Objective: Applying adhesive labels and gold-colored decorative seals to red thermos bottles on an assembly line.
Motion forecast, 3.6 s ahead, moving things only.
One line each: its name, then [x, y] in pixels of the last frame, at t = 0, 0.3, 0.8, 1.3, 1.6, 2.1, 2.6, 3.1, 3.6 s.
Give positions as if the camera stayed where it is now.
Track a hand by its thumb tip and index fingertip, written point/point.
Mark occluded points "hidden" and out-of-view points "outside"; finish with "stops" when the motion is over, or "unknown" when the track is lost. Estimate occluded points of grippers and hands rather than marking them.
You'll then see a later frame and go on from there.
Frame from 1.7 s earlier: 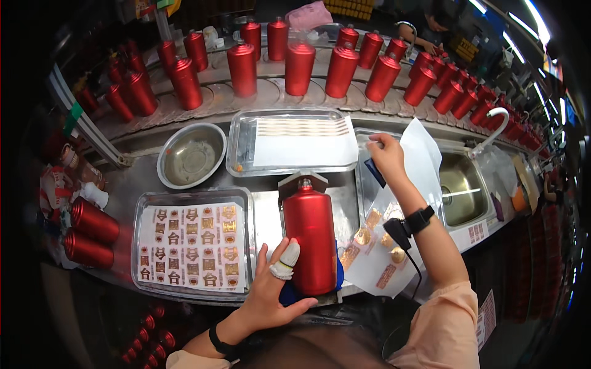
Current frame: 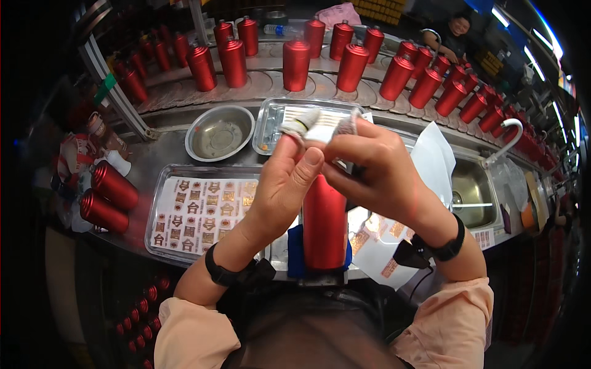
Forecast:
dark blue squeegee card: [356, 172] [411, 254] [406, 283] [401, 302] [398, 311] [393, 305] [387, 299] [381, 284] [387, 283]
thin gold decal strip: hidden [353, 232] [357, 292] [351, 296] [338, 303] [345, 309] [346, 273] [340, 258] [343, 255]
left hand: [310, 151]/[321, 132] [320, 231]/[329, 199] [330, 309]/[340, 267] [316, 310]/[327, 272] [320, 303]/[326, 267] [332, 312]/[340, 274] [322, 277]/[320, 247] [315, 259]/[304, 226] [304, 254]/[292, 222]
right hand: [331, 159]/[336, 154] [388, 225]/[391, 226] [393, 275]/[391, 277] [394, 287]/[389, 288] [392, 280]/[388, 277] [356, 313]/[356, 310] [370, 271]/[374, 272] [367, 258]/[371, 260] [375, 254]/[379, 257]

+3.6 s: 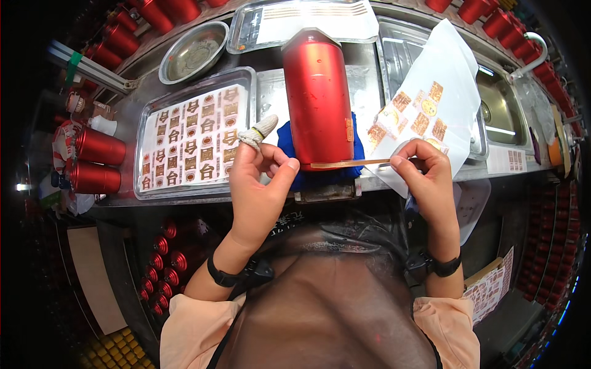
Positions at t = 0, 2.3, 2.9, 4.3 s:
dark blue squeegee card: [411, 203] [398, 198] [397, 195] [392, 197]
left hand: [295, 162]/[275, 123] [315, 184]/[314, 169] [318, 183]/[322, 165] [327, 165]/[331, 163]
right hand: [394, 160]/[398, 165] [384, 158]/[388, 163] [383, 157]/[387, 161] [371, 160]/[377, 165]

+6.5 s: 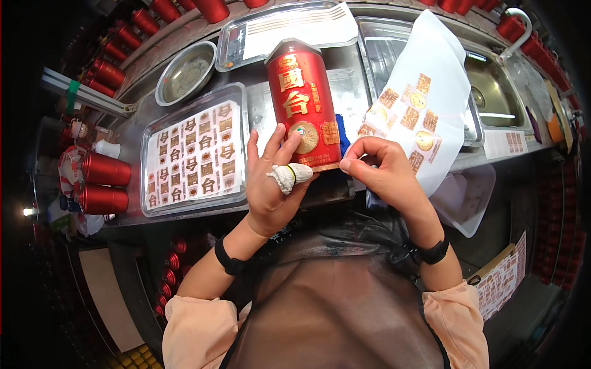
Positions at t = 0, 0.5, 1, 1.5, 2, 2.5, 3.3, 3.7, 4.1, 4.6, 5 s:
dark blue squeegee card: [374, 198] [374, 197] [375, 197] [371, 198] [366, 201] [366, 200] [360, 208] [364, 204] [363, 204] [355, 210] [354, 208]
thin gold decal strip: [327, 167] [337, 165] [334, 165] [330, 166] [322, 168] [319, 169] [316, 171] [321, 168] [319, 169] [316, 170] [314, 172]
left hand: [312, 174]/[305, 168] [320, 170]/[319, 165] [325, 168]/[311, 173] [317, 172]/[308, 168] [316, 173]/[308, 164] [323, 170]/[319, 170] [301, 173]/[299, 167] [299, 174]/[304, 169] [314, 176]/[320, 172] [314, 173]/[301, 149] [299, 181]/[294, 174]
right hand: [342, 161]/[350, 168] [343, 160]/[350, 166] [344, 159]/[351, 165] [342, 160]/[348, 167] [334, 163]/[342, 168] [339, 161]/[345, 166] [335, 167]/[340, 172] [337, 164]/[342, 169] [336, 165]/[344, 171] [336, 168]/[343, 164] [334, 164]/[343, 153]

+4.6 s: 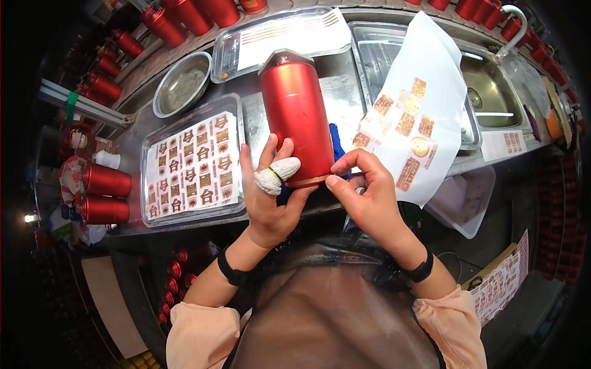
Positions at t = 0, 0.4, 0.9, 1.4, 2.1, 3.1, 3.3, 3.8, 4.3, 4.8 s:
left hand: [310, 184]/[296, 161] [296, 191]/[290, 185] [296, 188]/[293, 179] stops
right hand: [332, 179]/[338, 174] [329, 175]/[338, 163] [316, 190]/[331, 182] [322, 183]/[331, 182] [329, 178]/[339, 179] [316, 179]/[337, 174] [316, 178]/[339, 173] [317, 187]/[339, 172] [325, 183]/[339, 171] [315, 184]/[337, 171]

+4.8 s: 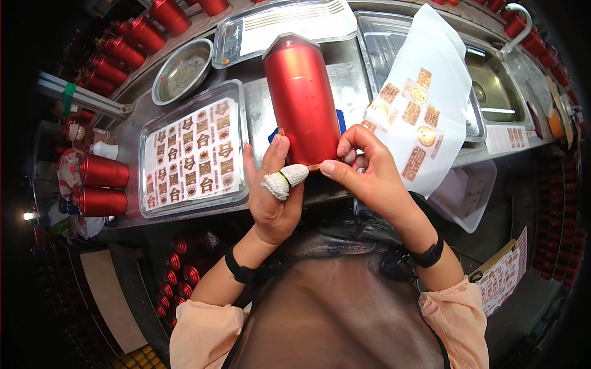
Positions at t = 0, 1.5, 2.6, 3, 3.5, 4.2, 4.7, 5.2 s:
thin gold decal strip: [315, 167] hidden [319, 168] [303, 171] [309, 170] [317, 168] stops
left hand: [299, 173]/[301, 166] [312, 174]/[325, 163] [321, 167]/[302, 124] [313, 169]/[292, 123] [302, 163]/[261, 125] [332, 163]/[302, 107] [324, 169]/[273, 112] [319, 170]/[271, 113]
right hand: [321, 170]/[344, 158] [339, 158]/[346, 154] [362, 180]/[350, 173] [337, 184]/[323, 178] [303, 192]/[296, 187] [353, 174]/[342, 174] [364, 173]/[351, 170] [360, 167]/[350, 164]

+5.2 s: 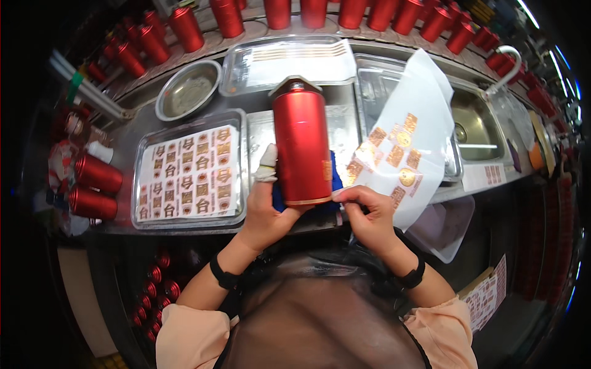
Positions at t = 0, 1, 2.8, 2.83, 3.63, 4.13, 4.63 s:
red thermos bottle: [302, 146] [301, 147] [292, 150] [293, 150] [290, 151] [302, 150] [302, 149]
dark blue squeegee card: hidden [416, 225] hidden hidden [489, 160] [483, 157] hidden
thin gold decal strip: [308, 201] [306, 203] [298, 206] [299, 207] [297, 207] [309, 208] [309, 206]
small gold label decal: hidden hidden [497, 174] [496, 173] [469, 139] [468, 139] [409, 141]
left hand: [312, 203]/[275, 148] [311, 202]/[275, 150] [297, 204]/[267, 153] [298, 203]/[268, 153] [295, 205]/[265, 155] [302, 210]/[277, 151] [304, 209]/[272, 136]
right hand: [348, 202]/[340, 200] [421, 188]/[422, 183] [494, 172]/[498, 171] [494, 172]/[498, 171] [484, 135]/[486, 138] [475, 136]/[478, 138] [422, 138]/[423, 135]

